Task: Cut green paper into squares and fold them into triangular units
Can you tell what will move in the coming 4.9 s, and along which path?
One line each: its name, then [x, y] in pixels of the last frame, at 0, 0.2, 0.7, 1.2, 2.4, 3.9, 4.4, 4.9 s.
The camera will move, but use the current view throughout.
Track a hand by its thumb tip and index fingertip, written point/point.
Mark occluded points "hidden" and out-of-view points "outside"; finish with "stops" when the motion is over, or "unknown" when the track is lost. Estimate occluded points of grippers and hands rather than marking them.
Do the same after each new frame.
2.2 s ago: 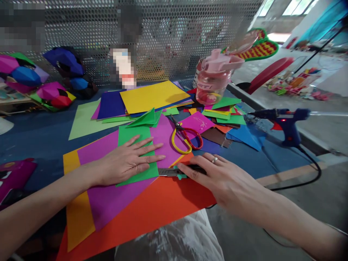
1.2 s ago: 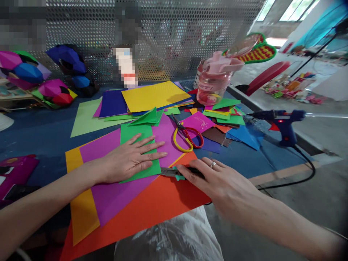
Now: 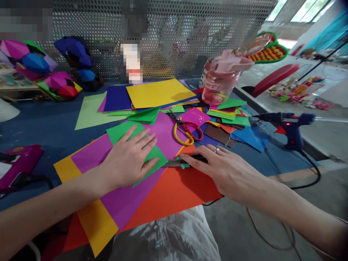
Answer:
black and teal utility knife: [186, 162] [186, 163] [184, 164] [183, 169] [178, 178] [170, 179] stops
green paper strip: [135, 149] [134, 149] [132, 151] [132, 151] [132, 151] [132, 151] [128, 151] [125, 153]
left hand: [159, 159]/[159, 141] [156, 160]/[161, 146] [158, 165]/[172, 153] [158, 166]/[172, 152] [159, 167]/[172, 153] [159, 168]/[172, 154] [149, 180]/[165, 160] [150, 180]/[164, 160]
right hand: [215, 167]/[182, 156] [214, 168]/[183, 156] [215, 173]/[182, 159] [215, 182]/[181, 162] [212, 192]/[175, 169] [203, 189]/[166, 172] [199, 187]/[165, 172] [201, 185]/[164, 171]

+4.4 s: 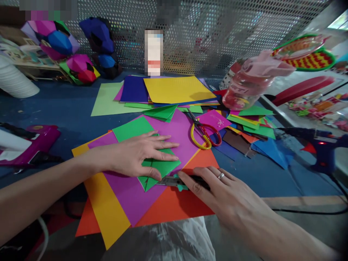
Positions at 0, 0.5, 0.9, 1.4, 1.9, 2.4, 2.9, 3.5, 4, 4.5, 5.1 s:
black and teal utility knife: [183, 183] [184, 182] [184, 182] [185, 184] [184, 186] [183, 186] [183, 186] [180, 183] [180, 184] [178, 184] [177, 187]
left hand: [163, 179]/[181, 161] [164, 180]/[179, 161] [164, 180]/[178, 160] [164, 179]/[179, 161] [163, 179]/[179, 161] [163, 173]/[174, 156] [156, 187]/[171, 157] [154, 184]/[172, 162] [155, 181]/[173, 161] [154, 172]/[170, 155] [154, 171]/[170, 156]
right hand: [215, 196]/[181, 174] [217, 194]/[180, 173] [219, 196]/[180, 174] [221, 198]/[181, 177] [220, 201]/[180, 176] [215, 203]/[182, 177] [216, 202]/[181, 178] [213, 199]/[176, 177] [214, 203]/[177, 179] [212, 205]/[177, 179] [210, 204]/[171, 180]

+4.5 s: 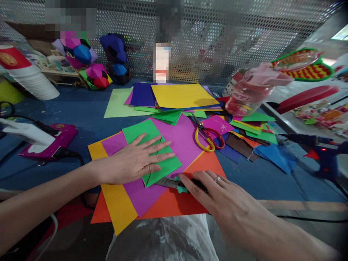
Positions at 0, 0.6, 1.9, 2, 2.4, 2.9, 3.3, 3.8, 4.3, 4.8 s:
black and teal utility knife: [182, 185] [181, 188] [177, 190] [179, 195] [234, 148] [232, 144] [254, 158] stops
folded green paper triangle: hidden hidden hidden [164, 163] [163, 164] [164, 131] [183, 123] [171, 144] [168, 153] [172, 142]
left hand: [161, 170]/[176, 156] [161, 169]/[176, 156] [161, 170]/[176, 156] [161, 171]/[176, 156] [160, 172]/[172, 148] [159, 126]/[158, 132] [169, 144]/[176, 149] [176, 118]/[170, 123] [169, 121]/[159, 135] [165, 116]/[159, 119]
right hand: [216, 203]/[182, 177] [214, 202]/[177, 178] [209, 206]/[175, 181] [214, 211]/[176, 184] [255, 167]/[239, 142] [233, 148]/[225, 139] [187, 123]/[187, 138] [181, 141]/[191, 147] [178, 145]/[186, 152] [182, 137]/[186, 142]

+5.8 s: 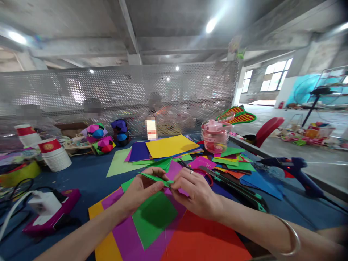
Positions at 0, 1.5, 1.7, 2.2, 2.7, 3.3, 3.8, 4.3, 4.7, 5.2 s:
green paper strip: [152, 215] [148, 209] [147, 208] [143, 203] [144, 205] [145, 207] [140, 221] [144, 255] [143, 198] [140, 210]
folded green paper triangle: [158, 180] [174, 187] [174, 186] stops
left hand: [165, 183]/[166, 175] [148, 195]/[144, 174] [146, 194]/[144, 174] [138, 169]/[134, 170] [138, 186]/[134, 176] [141, 186]/[136, 174] [144, 175]/[138, 176] [159, 190]/[158, 187] [142, 167]/[144, 167] outside/[167, 217]
right hand: [173, 187]/[175, 195] [178, 177]/[181, 179] [178, 177]/[182, 179] [164, 203]/[163, 203] [162, 235]/[164, 238] [165, 204]/[159, 195] [166, 195]/[158, 186] [167, 201]/[160, 208] [168, 209]/[160, 209] [162, 241]/[163, 231]

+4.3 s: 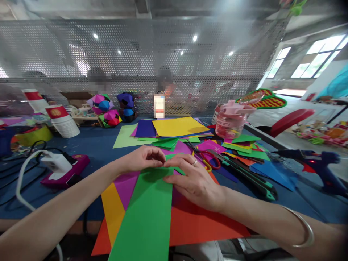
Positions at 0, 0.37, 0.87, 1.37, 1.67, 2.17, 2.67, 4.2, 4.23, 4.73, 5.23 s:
green paper strip: [147, 216] [150, 170] [146, 180] [145, 182] [144, 181] [143, 174] [148, 182] [148, 175] stops
left hand: [166, 165]/[164, 163] [151, 140]/[151, 141] [154, 235]/[170, 190] [138, 204]/[164, 191] [147, 189]/[149, 182] [149, 183]/[162, 169] [135, 197]/[152, 199] [153, 192]/[154, 191] [153, 192]/[153, 192] [152, 195]/[150, 197] [152, 191]/[152, 191]
right hand: [173, 176]/[165, 181] [174, 183]/[166, 182] [165, 209]/[167, 201] [166, 204]/[171, 201] [166, 190]/[174, 194] [166, 189]/[173, 193] [172, 197]/[169, 204] [171, 196]/[164, 183] [170, 196]/[164, 183] [165, 204]/[165, 183] unknown

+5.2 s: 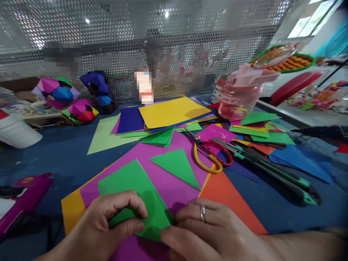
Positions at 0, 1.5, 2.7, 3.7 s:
green paper strip: [135, 197] [137, 193] [140, 191] [135, 194]
left hand: [142, 219]/[142, 221] [146, 209]/[153, 200] [146, 220]/[164, 192] [144, 214]/[159, 195]

